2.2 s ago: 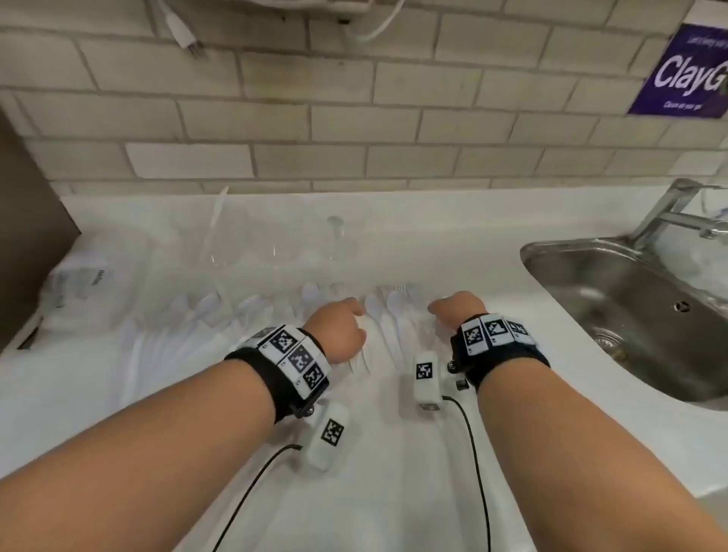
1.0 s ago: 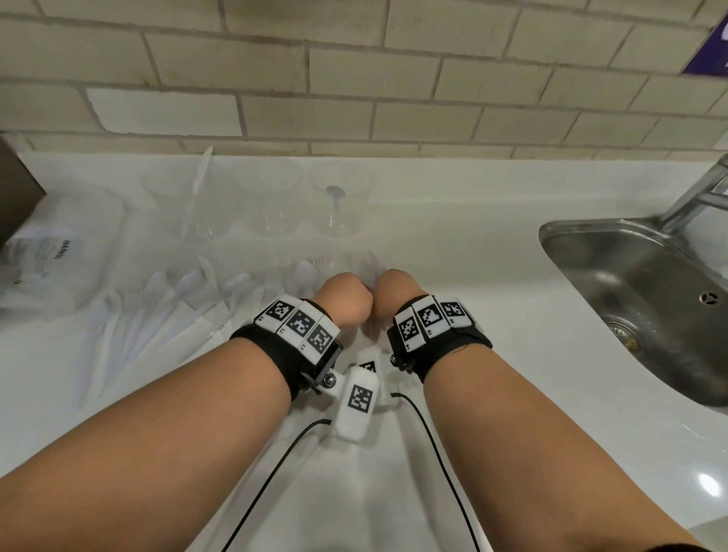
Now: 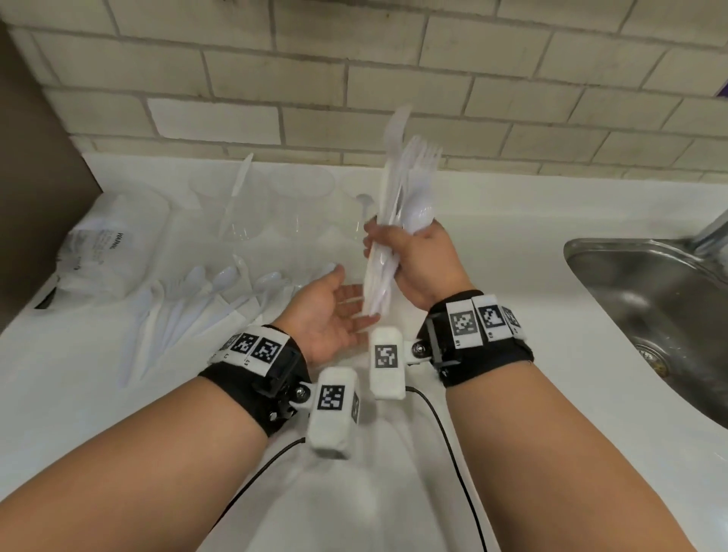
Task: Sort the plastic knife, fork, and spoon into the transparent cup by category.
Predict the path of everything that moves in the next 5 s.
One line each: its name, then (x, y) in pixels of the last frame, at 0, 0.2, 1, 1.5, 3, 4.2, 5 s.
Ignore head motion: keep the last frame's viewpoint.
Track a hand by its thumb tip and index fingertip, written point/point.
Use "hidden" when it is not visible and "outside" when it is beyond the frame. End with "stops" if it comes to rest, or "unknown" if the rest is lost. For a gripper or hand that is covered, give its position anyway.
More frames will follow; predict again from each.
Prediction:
bunch of mixed white plastic cutlery: (396, 211) (360, 202) (264, 214) (211, 223) (194, 236) (190, 250) (173, 259)
bunch of white plastic knives: hidden hidden hidden hidden (214, 233) (218, 233) (202, 197)
left hand: (347, 268)/(374, 292) (323, 268)/(359, 281) (224, 221)/(277, 244) (261, 238)/(260, 250) (221, 229)/(233, 250) (223, 250)/(233, 257) (203, 253)/(215, 253)
right hand: (367, 232)/(370, 227) (322, 234)/(327, 220) (237, 263)/(239, 257) (215, 321)/(203, 308) (213, 193)/(231, 219) (235, 172)/(224, 185) (205, 196)/(194, 181)

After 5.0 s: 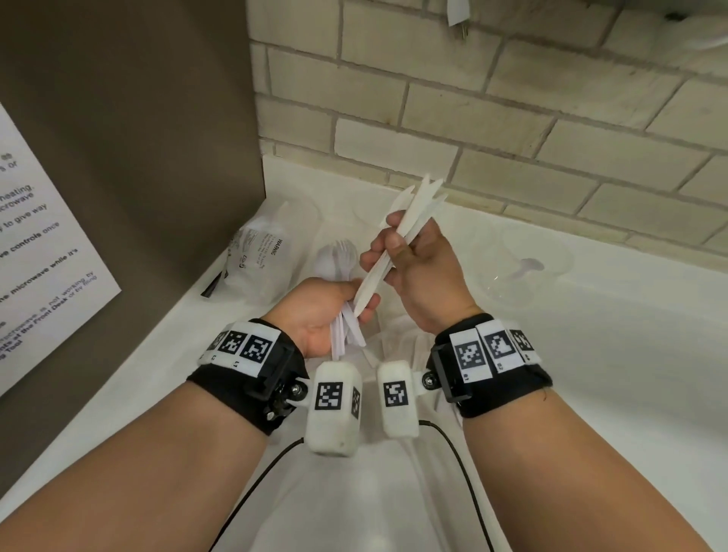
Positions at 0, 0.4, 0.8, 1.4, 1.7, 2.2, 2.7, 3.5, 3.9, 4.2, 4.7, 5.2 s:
bunch of mixed white plastic cutlery: (340, 290) (318, 276) (331, 250) (366, 250) (370, 257) (376, 266) (379, 272) (375, 263) (381, 269) (383, 269) hidden hidden
bunch of white plastic knives: (396, 241) (427, 148) (395, 179) (381, 207) stops
bunch of white plastic forks: hidden hidden hidden (385, 253) (438, 228) (468, 232) (435, 238) (431, 245) (432, 257) (435, 257) (453, 236) (482, 189)
left hand: (364, 289)/(377, 292) (339, 268)/(343, 281) (346, 244)/(351, 254) (385, 240)/(399, 241) (398, 254)/(409, 253) (398, 261)/(408, 268) (404, 259)/(415, 272) (396, 269)/(380, 266) (420, 269)/(403, 263) (409, 262)/(407, 256) (377, 258)/(389, 262) (388, 261)/(400, 274)
right hand: (390, 236)/(387, 220) (415, 148)/(416, 134) (380, 186)/(382, 187) (393, 219)/(398, 237) (428, 193)/(432, 212) (475, 206)/(477, 207) (413, 236)/(412, 243) (404, 222)/(417, 234) (406, 246)/(412, 259) (408, 245)/(412, 260) (459, 211)/(455, 210) (474, 172)/(487, 160)

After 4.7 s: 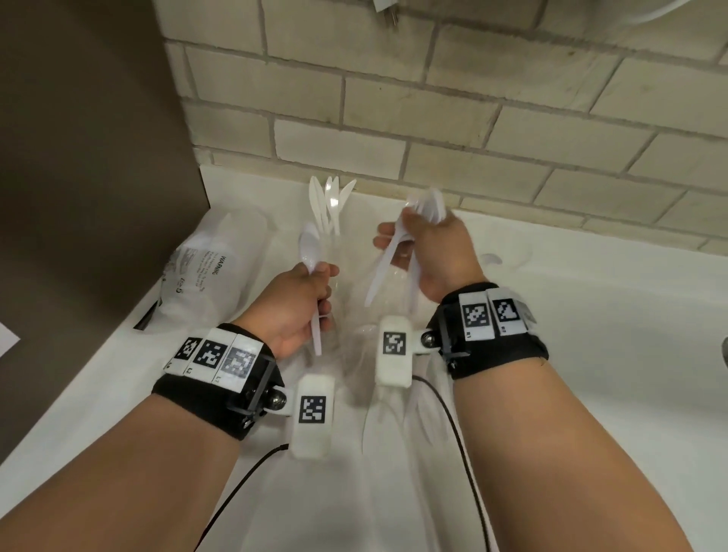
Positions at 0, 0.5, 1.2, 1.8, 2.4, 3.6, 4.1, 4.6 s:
bunch of white plastic forks: (407, 237) (433, 179) (416, 238) stops
white plastic spoon: (312, 279) (327, 283) (340, 280) (477, 270) (510, 224) (478, 248) stops
bunch of mixed white plastic cutlery: hidden (406, 384) (406, 384) (406, 384) (406, 384) (396, 351) (383, 349) (383, 345)
left hand: (327, 269)/(340, 272) (338, 271)/(354, 283) (356, 270)/(368, 284) (434, 315)/(437, 318) (365, 371)/(363, 325) (376, 368)/(391, 358) (374, 358)/(377, 352) (376, 368)/(389, 358)
right hand: (408, 211)/(405, 209) (423, 167)/(435, 154) (428, 165)/(432, 162) (481, 244)/(487, 236) (512, 206)/(529, 188) (395, 389)/(406, 377) (383, 364)/(393, 354) (388, 362)/(397, 347)

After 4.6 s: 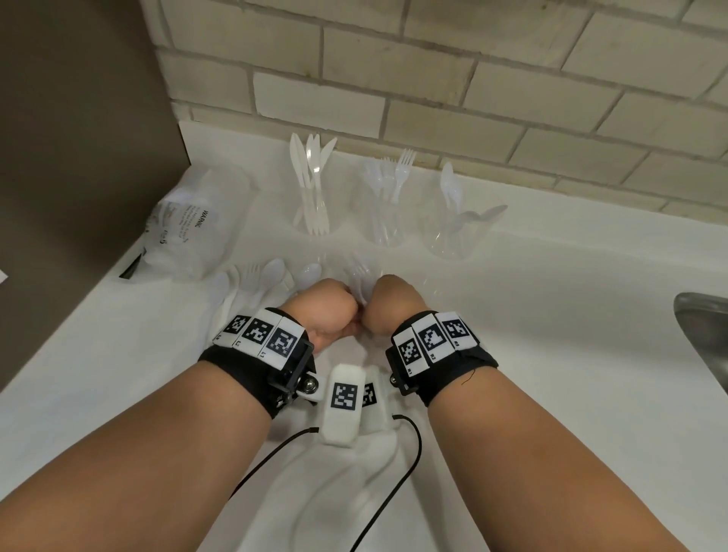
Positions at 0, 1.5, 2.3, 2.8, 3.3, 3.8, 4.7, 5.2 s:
bunch of mixed white plastic cutlery: (361, 294) (361, 190) (301, 205) (277, 226) (294, 234) (294, 245) (301, 255) (292, 252)
bunch of white plastic knives: hidden hidden hidden hidden (309, 253) (321, 244) (355, 210) (393, 152)
left hand: (354, 314)/(366, 304) (331, 198)/(354, 223) (356, 222)/(354, 244) (312, 208)/(307, 227) (331, 231)/(329, 258) (315, 220)/(341, 240) (330, 250)/(332, 258) (317, 258)/(320, 274)
right hand: (366, 312)/(376, 300) (325, 226)/(321, 229) (309, 299)/(308, 288) (326, 220)/(340, 218) (309, 205)/(318, 199) (328, 189)/(333, 196) (321, 212)/(331, 215) (406, 108)/(395, 115)

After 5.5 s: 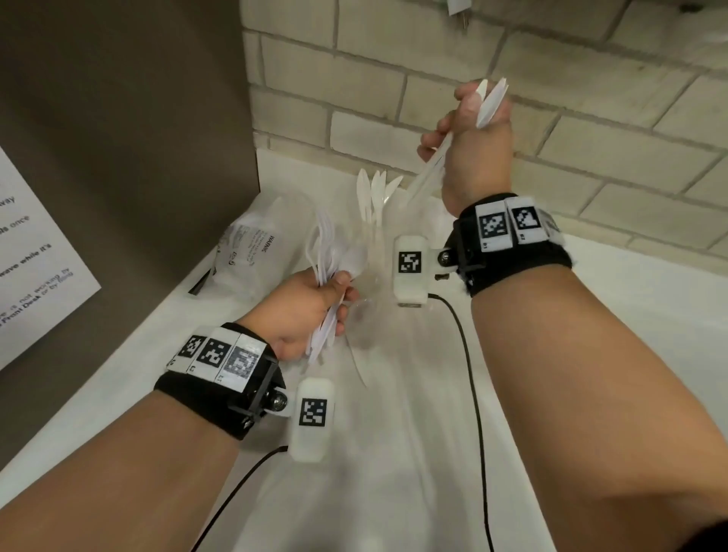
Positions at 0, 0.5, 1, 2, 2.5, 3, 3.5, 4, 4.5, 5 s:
bunch of mixed white plastic cutlery: (329, 282) (323, 274) (351, 281) (360, 289) (365, 286) (364, 288) (363, 291) (364, 300) (367, 306) (366, 315)
bunch of white plastic knives: (453, 142) (374, 204) stops
bunch of white plastic forks: hidden hidden (374, 257) (467, 218) (428, 236) (436, 242) (414, 252) (406, 251) (403, 256) (406, 267)
left hand: (348, 273)/(353, 282) (342, 267)/(346, 280) (367, 277)/(386, 285) (378, 291)/(374, 301) (396, 283)/(384, 282) (378, 286)/(381, 284) (380, 284)/(382, 282) (374, 276)/(383, 279) (387, 285)/(383, 277) (391, 286)/(393, 286)
right hand: (476, 102)/(456, 100) (380, 161)/(404, 149) (391, 218)/(377, 222) (405, 173)/(426, 200) (404, 211)/(400, 225) (394, 217)/(410, 212) (386, 250)/(386, 247) (388, 259)/(378, 231) (360, 263)/(387, 250) (382, 268)/(383, 259)

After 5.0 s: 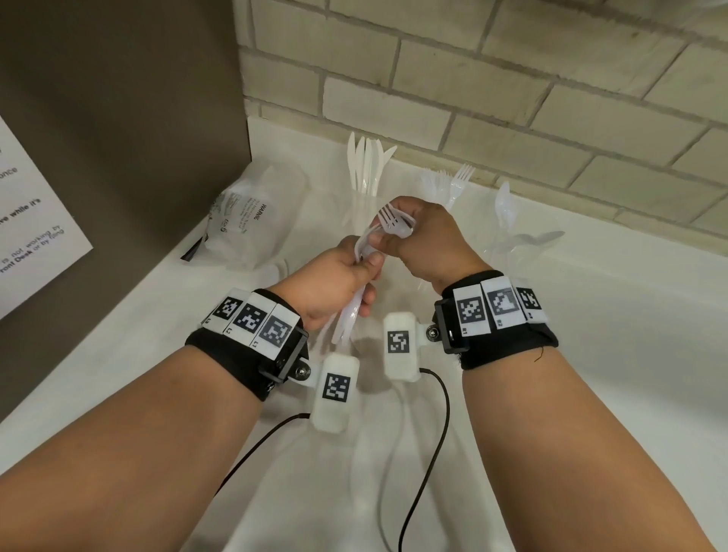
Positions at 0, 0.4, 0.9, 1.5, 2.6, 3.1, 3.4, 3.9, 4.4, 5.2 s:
bunch of mixed white plastic cutlery: (357, 279) (357, 262) (366, 261) hidden hidden hidden hidden hidden hidden hidden
bunch of white plastic forks: (395, 224) (406, 222) (422, 224) (488, 166) (479, 142) (449, 195) stops
stacked white plastic spoons: hidden hidden hidden (343, 242) (349, 239) (360, 242) (388, 230) (446, 233) (553, 200) (520, 226)
small bunch of white plastic cutlery: hidden hidden hidden hidden hidden hidden hidden (313, 287) (366, 283) (358, 275)
left hand: (381, 251)/(383, 251) (361, 225)/(372, 244) (376, 243)/(386, 247) (350, 225)/(361, 230) (355, 224)/(369, 230) (367, 227)/(382, 235) (392, 222)/(408, 243) (337, 279)/(281, 258) (356, 305)/(356, 251) (364, 270)/(349, 221)
right hand: (372, 233)/(374, 224) (383, 224)/(388, 216) (393, 213)/(398, 213) (484, 141)/(490, 136) (470, 153)/(469, 123) (463, 142)/(489, 123) (392, 212)/(389, 210) (462, 212)/(454, 205) (575, 180)/(559, 179) (406, 255)/(407, 246)

